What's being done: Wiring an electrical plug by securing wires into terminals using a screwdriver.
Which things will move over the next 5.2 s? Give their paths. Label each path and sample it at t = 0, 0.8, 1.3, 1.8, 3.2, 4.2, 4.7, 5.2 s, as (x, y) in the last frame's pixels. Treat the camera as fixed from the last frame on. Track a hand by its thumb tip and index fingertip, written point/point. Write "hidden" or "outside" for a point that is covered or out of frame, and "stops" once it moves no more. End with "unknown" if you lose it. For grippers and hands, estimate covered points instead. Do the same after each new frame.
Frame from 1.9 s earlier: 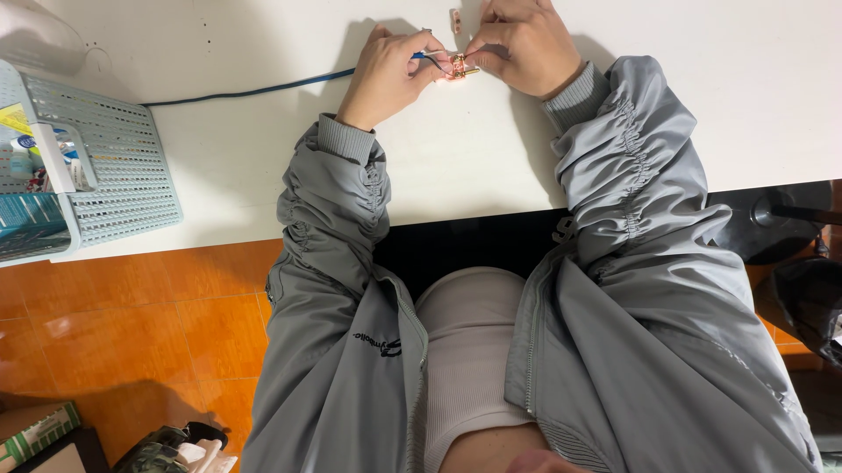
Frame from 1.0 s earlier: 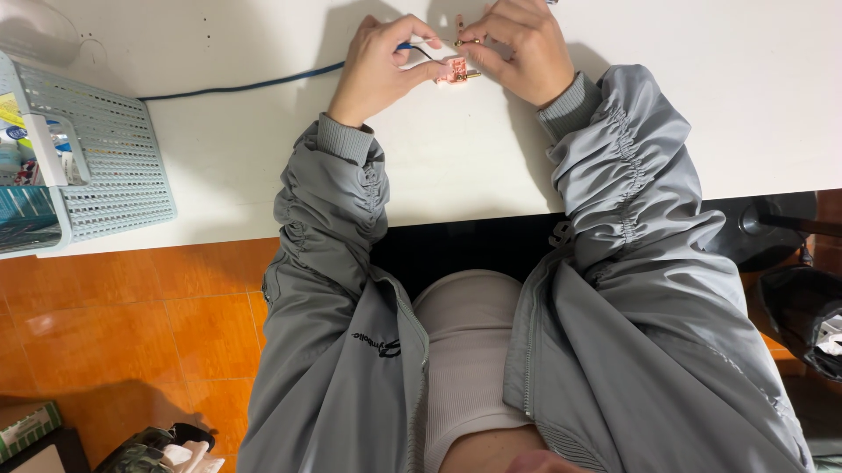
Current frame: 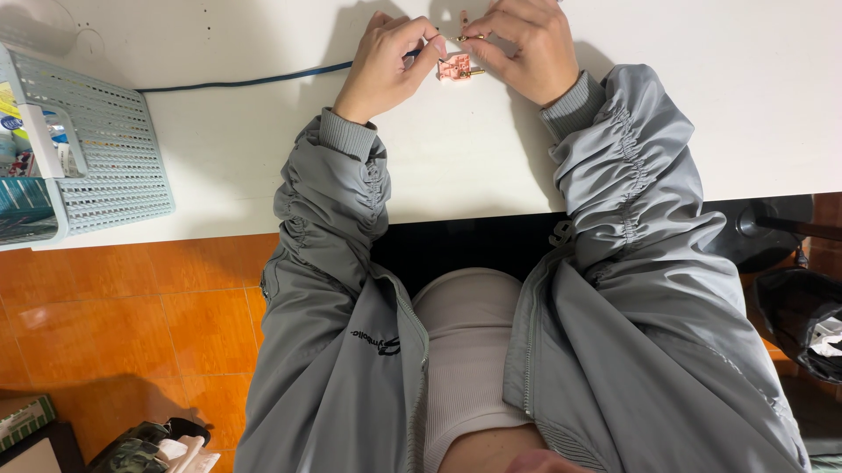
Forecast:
brass plug pin: (470, 38) (468, 45) (466, 55) (468, 61) hidden hidden hidden hidden
left hand: (438, 41)/(429, 55) (441, 45)/(436, 62) (461, 76)/(446, 45) (440, 74)/(447, 66) (439, 75)/(443, 48) stops
right hand: (459, 40)/(468, 32) (456, 49)/(464, 41) (458, 57)/(465, 53) (471, 56)/(463, 54) (454, 57)/(472, 48) (460, 58)/(461, 46) stops

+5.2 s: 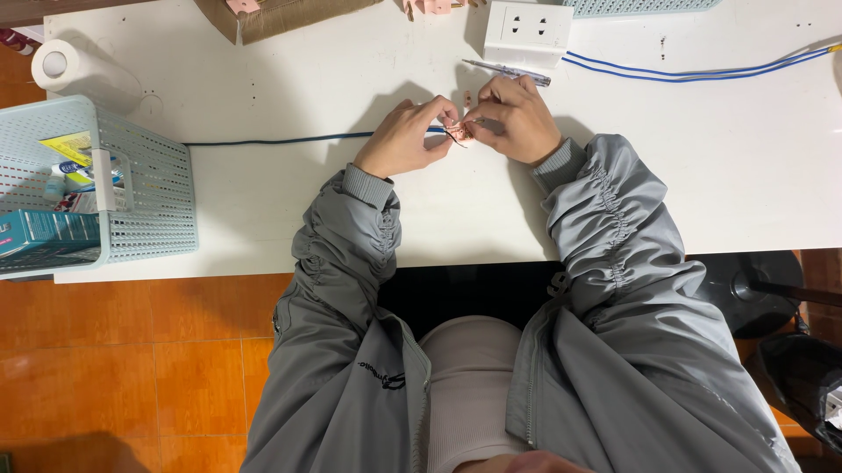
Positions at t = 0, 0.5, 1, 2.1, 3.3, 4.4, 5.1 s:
left hand: (446, 142)/(451, 122) (448, 141)/(453, 125) (458, 142)/(455, 137) (465, 123)/(461, 138) (456, 134)/(450, 133) (457, 130)/(449, 129) (452, 125)/(454, 126)
right hand: (466, 126)/(467, 119) (468, 133)/(476, 112) (478, 141)/(478, 129) (472, 129)/(469, 122) (473, 133)/(471, 129) (467, 134)/(468, 130) (477, 132)/(471, 132)

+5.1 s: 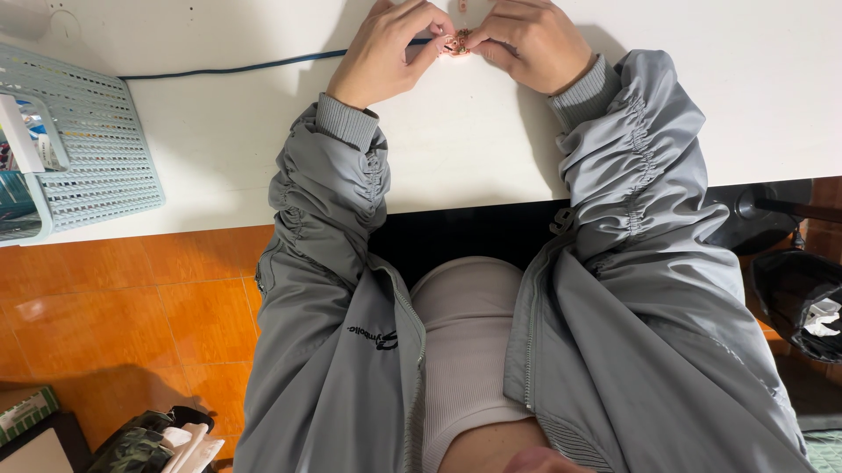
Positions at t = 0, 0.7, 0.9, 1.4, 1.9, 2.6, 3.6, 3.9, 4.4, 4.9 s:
clear tester screwdriver: outside outside outside outside outside outside outside (472, 19) (465, 24) outside
small pink retaining clamp: (462, 5) (462, 5) (462, 5) (462, 5) (462, 5) (462, 5) (459, 40) (460, 40) (458, 41) hidden
left hand: (441, 37)/(443, 38) (449, 49)/(456, 40) (440, 45)/(456, 38) (439, 43)/(455, 39) (441, 46)/(454, 44) (440, 36)/outside (464, 55)/(459, 38) (465, 53)/(450, 40) (465, 55)/(445, 40) (468, 60)/(447, 46)
right hand: (472, 45)/(465, 44) (457, 54)/(453, 40) (455, 49)/(471, 40) (457, 57)/(467, 38) (456, 52)/(466, 44) (468, 24)/(476, 5) outside outside outside (462, 9)/outside

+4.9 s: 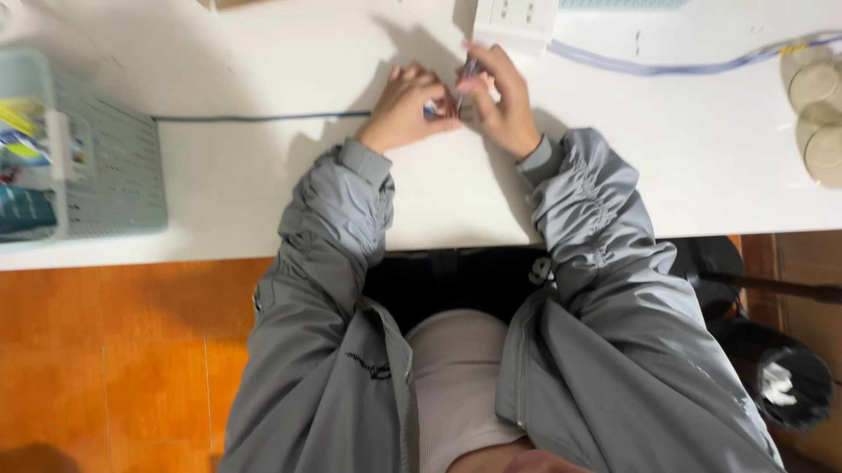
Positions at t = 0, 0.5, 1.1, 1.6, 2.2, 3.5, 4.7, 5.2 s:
pink two-pin plug body: (449, 112) (444, 113) (445, 113) (446, 114) (448, 115) (449, 117) (460, 93) (440, 57)
dark blue cable: (263, 118) (261, 121) (263, 122) (266, 120) (263, 117) (263, 117) (246, 116) (239, 115)
clear tester screwdriver: (467, 74) (468, 88) (466, 89) (470, 83) (515, 69) (479, 102) (483, 88) (488, 87)
pink plug cover: hidden hidden hidden hidden (482, 79) (448, 116) (461, 93) (442, 57)
left hand: (460, 128)/(443, 117) (454, 128)/(445, 118) (455, 130)/(440, 115) (454, 129)/(443, 114) (450, 106)/(444, 89) (433, 85)/(426, 88) (453, 101)/(459, 90) (436, 61)/(440, 46)
right hand: (461, 86)/(463, 52) (458, 97)/(456, 70) (456, 97)/(455, 73) (464, 90)/(453, 68) (478, 83)/(495, 39) (447, 129)/(457, 103) (454, 108)/(466, 86) (456, 94)/(468, 56)

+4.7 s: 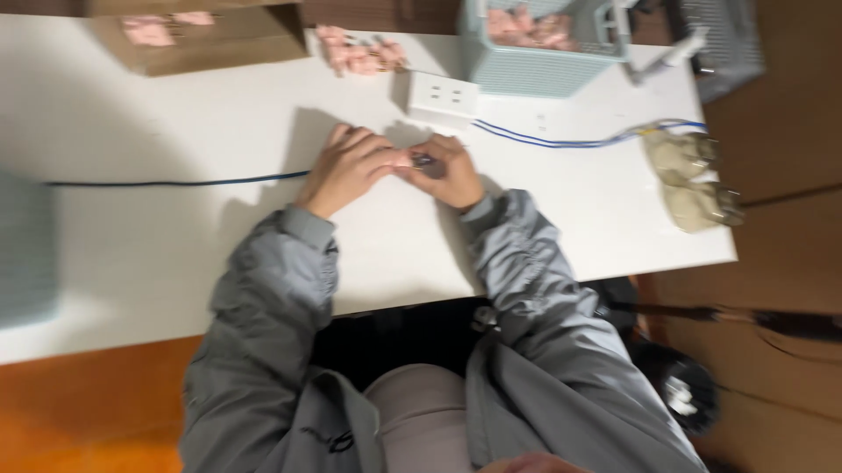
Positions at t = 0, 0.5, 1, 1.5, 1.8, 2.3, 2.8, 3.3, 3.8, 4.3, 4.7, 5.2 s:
pink two-pin plug body: (403, 160) (386, 130) (380, 122) (374, 113) (371, 116) (385, 133) (387, 132) (386, 139) (365, 112) (359, 109) (365, 111) (376, 116)
dark blue cable: (184, 184) (179, 185) (200, 177) (201, 179) (196, 182) (191, 175) (191, 176) (184, 177) (177, 184) (179, 181) (179, 178) (191, 183)
clear tester screwdriver: (426, 159) (431, 159) (405, 148) (394, 151) (396, 153) (408, 153) (411, 156) (419, 155) (450, 126) (409, 140) stops
pink plug cover: (403, 159) (386, 129) (380, 121) (374, 114) (371, 117) (386, 135) (388, 134) (387, 141) (364, 113) (360, 110) (366, 113) (379, 119)
brass plug pin: hidden hidden hidden (376, 98) (373, 101) hidden hidden hidden hidden (360, 91) (368, 96) hidden
left hand: (396, 167)/(402, 158) (382, 134)/(385, 121) (364, 120)/(356, 127) (370, 125)/(368, 110) (368, 127)/(368, 116) (390, 142)/(393, 133) (381, 137)/(387, 134) (384, 139)/(390, 137) (354, 117)/(363, 120) (349, 116)/(356, 113) (357, 121)/(356, 119) (372, 130)/(366, 129)
right hand: (398, 173)/(408, 154) (399, 160)/(408, 128) (378, 148)/(383, 136) (379, 153)/(372, 147) (385, 153)/(384, 151) (389, 146)/(387, 139) (391, 145)/(387, 140) (391, 143)/(393, 136) (446, 121)/(436, 118) (404, 142)/(406, 130) (405, 139)/(404, 131) (409, 142)/(417, 138)

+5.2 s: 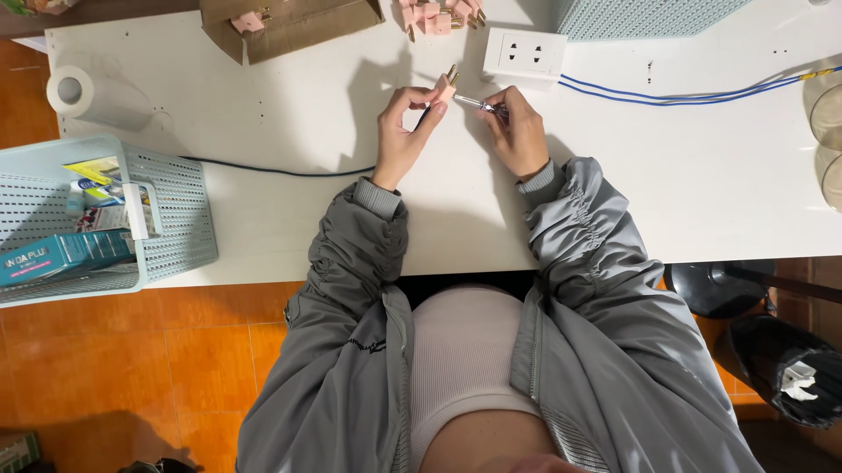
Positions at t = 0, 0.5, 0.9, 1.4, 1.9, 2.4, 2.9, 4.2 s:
pink two-pin plug body: (443, 91) (445, 90) (443, 91) (441, 90) (440, 89) (439, 88) (438, 92) (457, 157)
dark blue cable: (284, 172) (285, 173) (283, 175) (283, 176) (283, 176) (285, 178) (288, 181) (284, 191)
pink plug cover: (446, 92) (448, 92) (446, 92) (444, 91) (443, 90) (442, 89) (440, 93) (456, 154)
white socket box: (525, 58) (525, 58) (525, 58) (525, 58) (525, 58) (525, 58) (525, 58) (508, 57)
left hand: (439, 105)/(433, 104) (444, 107)/(435, 96) (443, 106)/(434, 95) (442, 105)/(432, 93) (441, 105)/(432, 94) (439, 105)/(430, 93) (438, 106)/(431, 97) (436, 163)/(451, 159)
right hand: (480, 110)/(490, 104) (478, 109)/(484, 102) (478, 110)/(487, 103) (476, 108)/(484, 104) (478, 108)/(482, 103) (477, 107)/(481, 102) (470, 119)/(475, 117) (489, 75)/(515, 26)

